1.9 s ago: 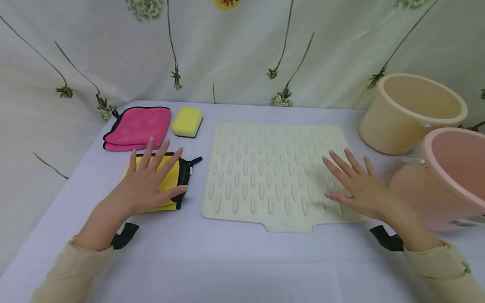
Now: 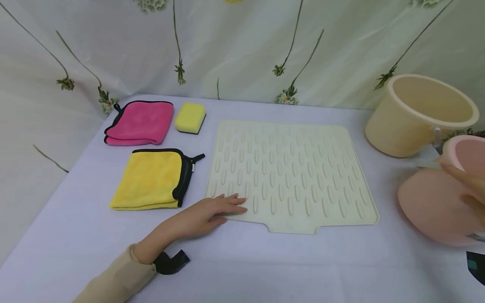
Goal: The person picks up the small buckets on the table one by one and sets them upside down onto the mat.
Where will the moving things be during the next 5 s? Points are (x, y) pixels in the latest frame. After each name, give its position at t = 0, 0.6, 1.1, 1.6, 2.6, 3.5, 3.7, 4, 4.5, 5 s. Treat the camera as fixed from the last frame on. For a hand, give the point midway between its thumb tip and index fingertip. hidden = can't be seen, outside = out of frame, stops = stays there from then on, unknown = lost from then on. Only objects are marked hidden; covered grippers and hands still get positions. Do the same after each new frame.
pink plastic bucket: hidden hidden (356, 171) (345, 182) (291, 175) (266, 152) (262, 145) (255, 136) (251, 134) (251, 131)

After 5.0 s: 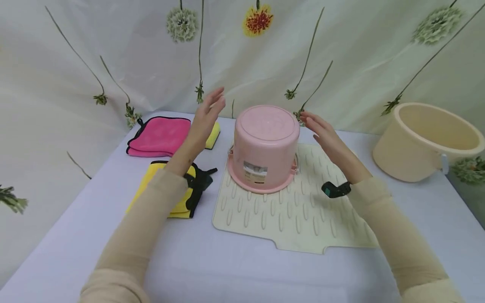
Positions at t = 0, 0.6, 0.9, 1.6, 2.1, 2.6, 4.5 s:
beige plastic bucket: (424, 142) (424, 142) (424, 142) (422, 138) (418, 140) (403, 152) (357, 183)
left hand: (217, 98) (254, 214) (257, 227) (251, 230) (252, 230) (252, 231) (275, 171)
right hand: (294, 118) (393, 143) (404, 136) (400, 135) (418, 129) (436, 125) (404, 195)

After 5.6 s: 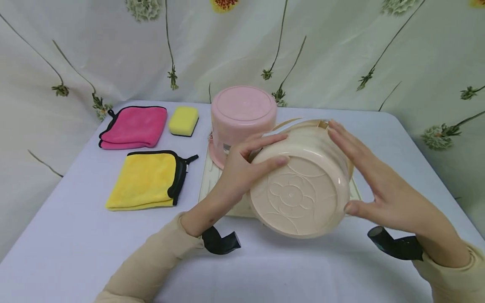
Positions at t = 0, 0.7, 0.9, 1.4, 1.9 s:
beige plastic bucket: (303, 177) (317, 152) (323, 138) (327, 135) (329, 134)
left hand: (277, 146) (306, 110) (321, 100) (333, 95) (331, 92)
right hand: (330, 171) (321, 176) (330, 154) (335, 141) (340, 129)

